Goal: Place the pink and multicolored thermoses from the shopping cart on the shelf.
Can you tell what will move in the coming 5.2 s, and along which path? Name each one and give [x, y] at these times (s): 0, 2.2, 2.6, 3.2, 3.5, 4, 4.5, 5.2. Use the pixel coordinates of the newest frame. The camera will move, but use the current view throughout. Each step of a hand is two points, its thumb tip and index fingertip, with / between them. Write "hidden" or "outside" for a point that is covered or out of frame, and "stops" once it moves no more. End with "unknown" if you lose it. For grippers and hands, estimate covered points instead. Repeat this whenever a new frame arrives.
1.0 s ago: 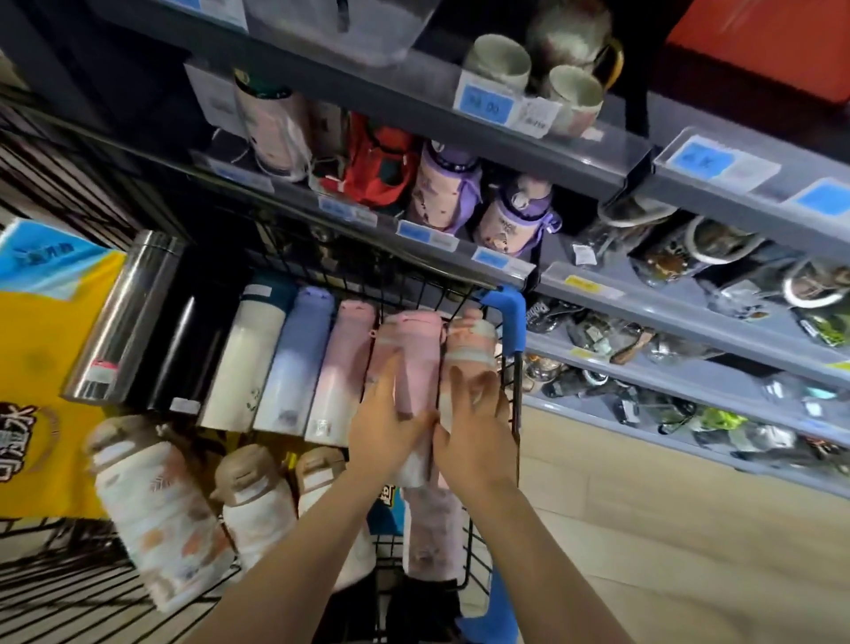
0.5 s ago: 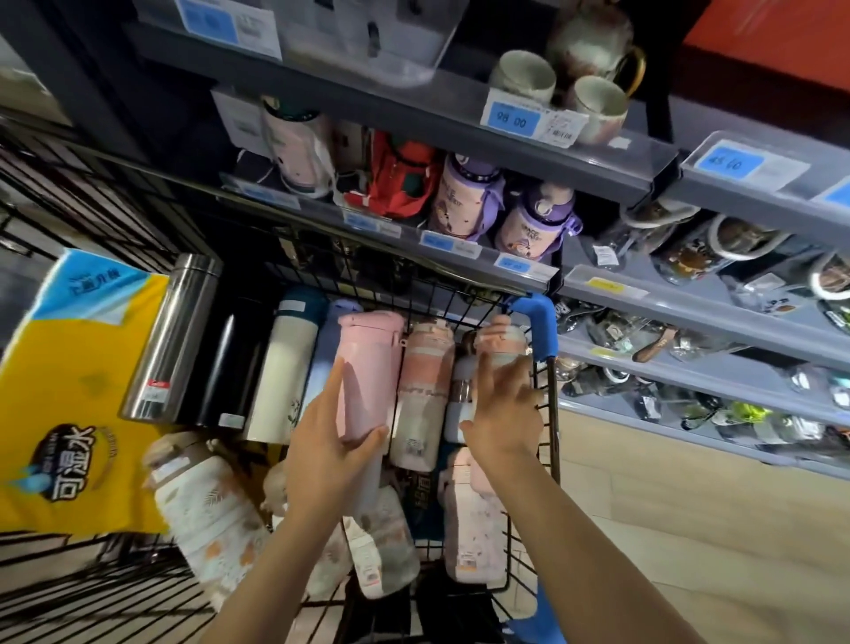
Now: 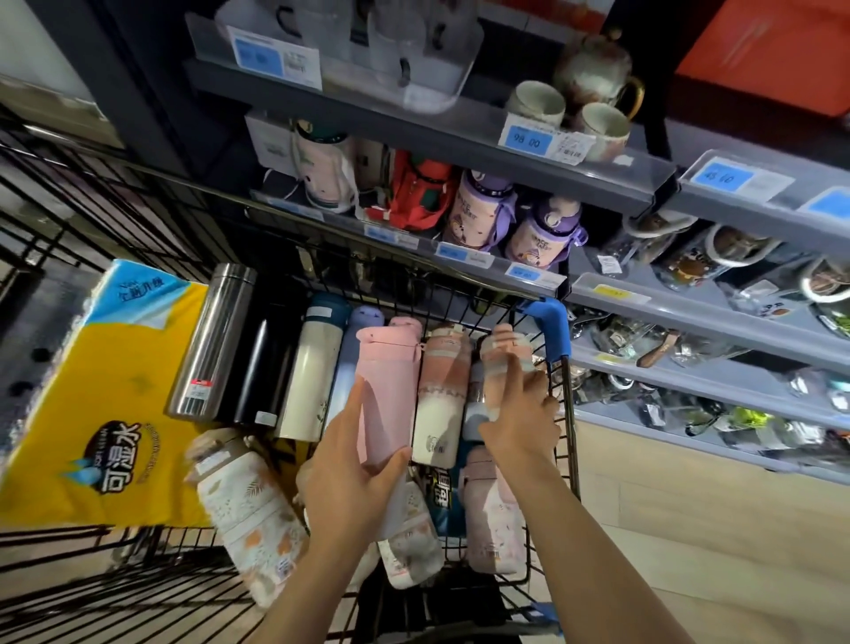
pink gradient thermos: [386, 425] outside outside outside outside outside outside outside
peach and mint ribbed thermos: [506, 396] hidden hidden outside outside outside outside outside

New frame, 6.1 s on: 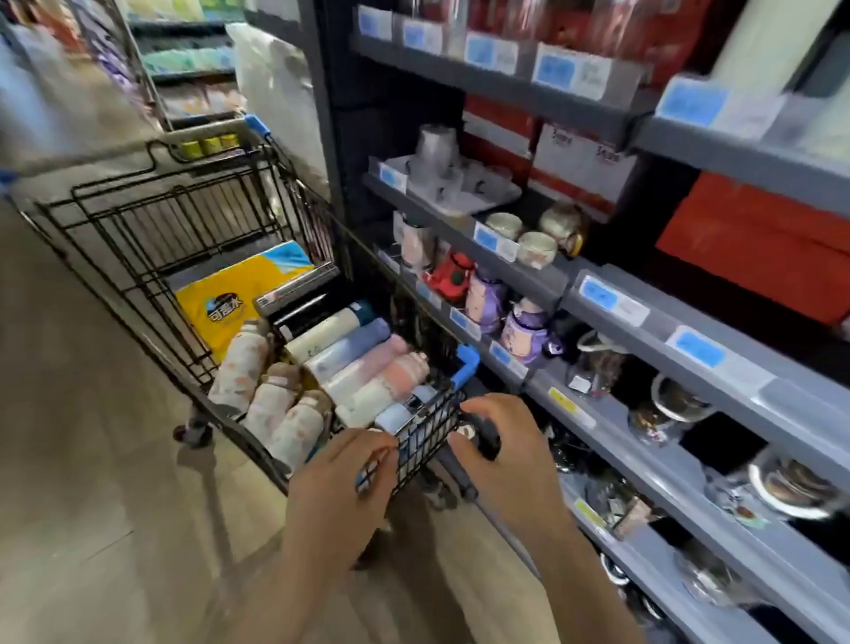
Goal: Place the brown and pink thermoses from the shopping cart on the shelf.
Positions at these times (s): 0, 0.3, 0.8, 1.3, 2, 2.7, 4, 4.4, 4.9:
large floral thermos with brown lid: [240, 368] [240, 368] [240, 368] [241, 366] [231, 336] [209, 299] [687, 570] hidden hidden
small floral thermos with brown lid: [271, 402] [271, 402] [271, 402] [271, 402] [271, 402] [263, 396] outside hidden hidden
left hand: [391, 453]/[409, 450] [307, 432]/[314, 426] [280, 370]/[279, 358] [260, 350]/[246, 318] [249, 325]/[239, 286] [223, 306]/[207, 256] outside/[732, 494] unknown
right hand: [448, 432]/[455, 410] [355, 419]/[360, 394] [333, 386]/[341, 369] [257, 359]/[277, 348] [269, 354]/[291, 347] [248, 385]/[282, 352] unknown

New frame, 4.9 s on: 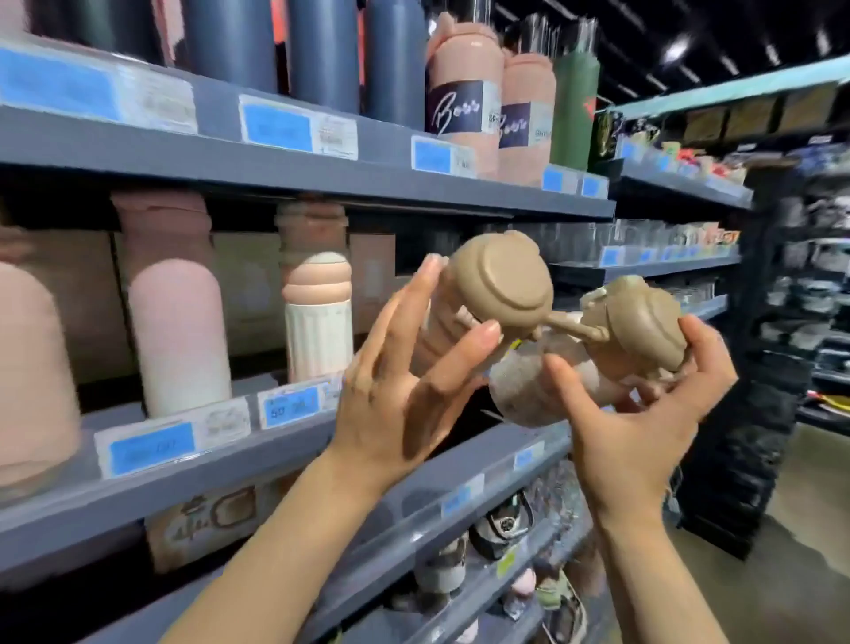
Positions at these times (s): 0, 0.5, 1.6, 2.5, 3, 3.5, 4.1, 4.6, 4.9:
large floral thermos with brown lid: [465, 312] [488, 270] [403, 288] [399, 292] [398, 293] [398, 293] hidden hidden hidden
small floral thermos with brown lid: [591, 352] [579, 271] [477, 294] [478, 296] [492, 292] hidden hidden hidden hidden
left hand: [482, 363]/[484, 317] [480, 290]/[539, 261] [440, 284]/[405, 239] [435, 288]/[403, 247] [449, 348]/[435, 307] [320, 610]/[289, 595] unknown
right hand: [554, 362]/[679, 318] [562, 278]/[625, 258] [449, 299]/[479, 247] [448, 310]/[486, 253] [483, 342]/[492, 304] [371, 544]/[342, 517] unknown

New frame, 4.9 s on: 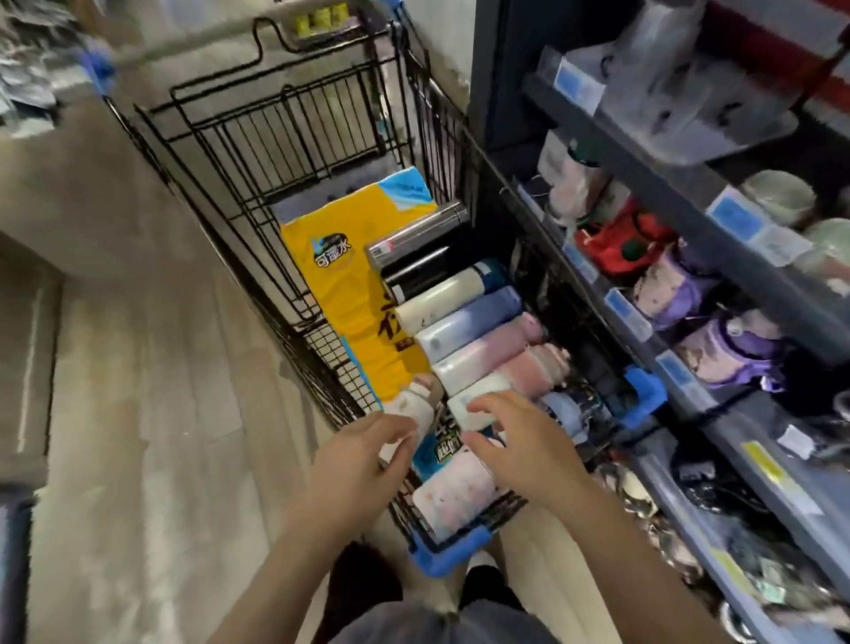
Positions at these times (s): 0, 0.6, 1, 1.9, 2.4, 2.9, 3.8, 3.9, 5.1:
small floral thermos with brown lid: [410, 414] [410, 414] [410, 414] [407, 419] [402, 413] [407, 421] [359, 323] [363, 327] [378, 321]
small pink patterned thermos with handle: [458, 490] [458, 490] [458, 490] [464, 480] [463, 481] [464, 481] [468, 490] [469, 492] [479, 444]
left hand: [413, 437]/[419, 435] [377, 404]/[401, 373] [379, 401]/[399, 383] [418, 439]/[434, 381] [411, 433]/[429, 375] [426, 429]/[430, 365] [356, 374]/[365, 292] [356, 381]/[372, 300] [365, 367]/[392, 294]
right hand: [462, 430]/[465, 406] [419, 423]/[445, 414] [425, 465]/[452, 461] [421, 469]/[432, 475] [422, 468]/[431, 474] [421, 467]/[429, 475] [439, 444]/[489, 430] [440, 444]/[493, 431] [422, 398]/[490, 381]

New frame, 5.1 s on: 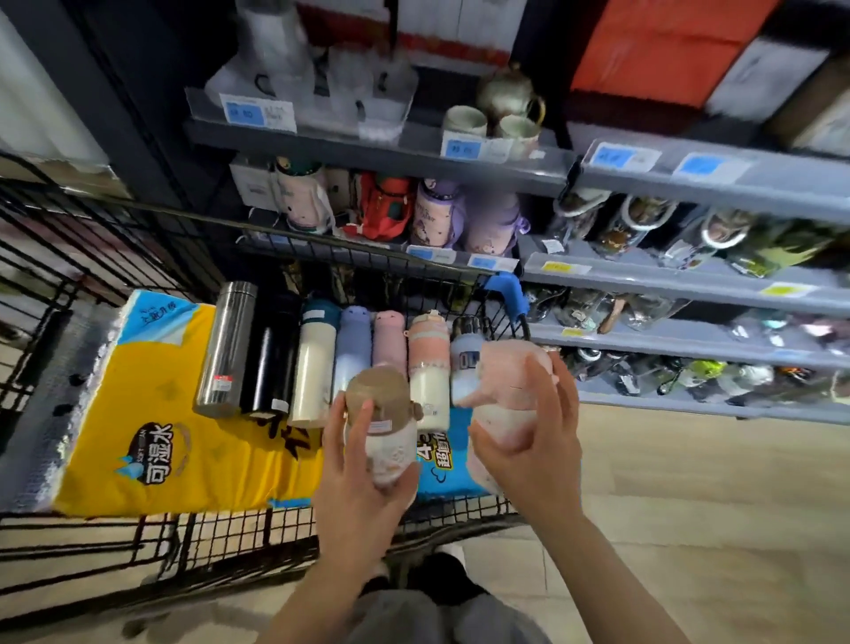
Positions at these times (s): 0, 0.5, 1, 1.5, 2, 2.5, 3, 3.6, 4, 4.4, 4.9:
small floral thermos with brown lid: [384, 425] [690, 377] outside outside outside outside outside outside outside outside outside
small pink patterned thermos with handle: [507, 412] [840, 431] outside outside outside outside outside outside outside outside outside
left hand: [427, 464]/[374, 392] [724, 432]/[704, 343] outside outside outside outside outside outside outside outside outside
right hand: [472, 429]/[526, 359] [765, 430]/outside outside outside outside outside outside outside outside outside outside

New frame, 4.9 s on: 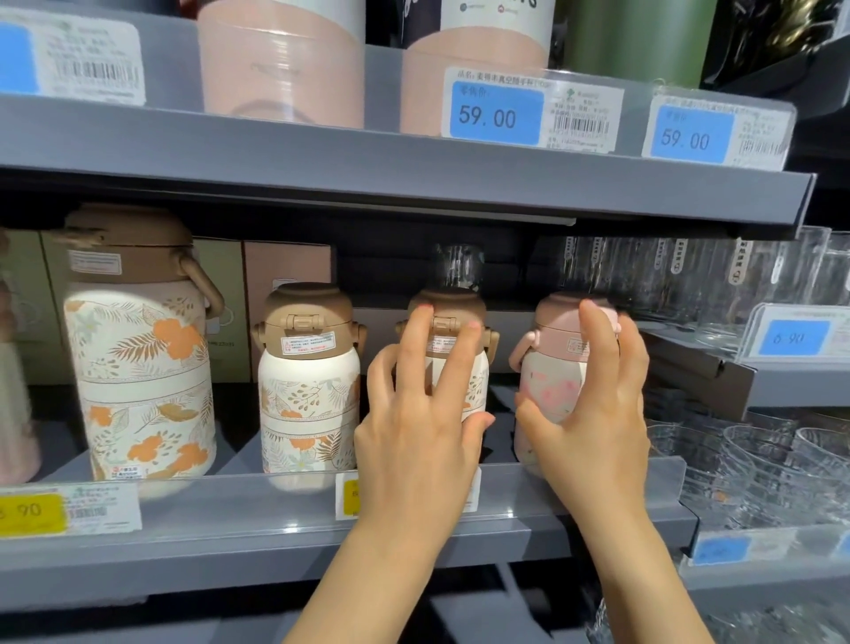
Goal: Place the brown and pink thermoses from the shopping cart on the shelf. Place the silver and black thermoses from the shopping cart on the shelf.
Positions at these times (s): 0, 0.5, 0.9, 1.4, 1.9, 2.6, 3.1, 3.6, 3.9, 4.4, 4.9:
small pink patterned thermos with handle: [564, 380] [574, 382] [563, 405] hidden hidden hidden hidden hidden hidden hidden hidden
left hand: [487, 430]/[467, 325] [469, 419]/[459, 355] [337, 595]/[355, 544] unknown
right hand: [524, 397]/[581, 307] [522, 403]/[610, 325] [459, 496]/[492, 436] unknown

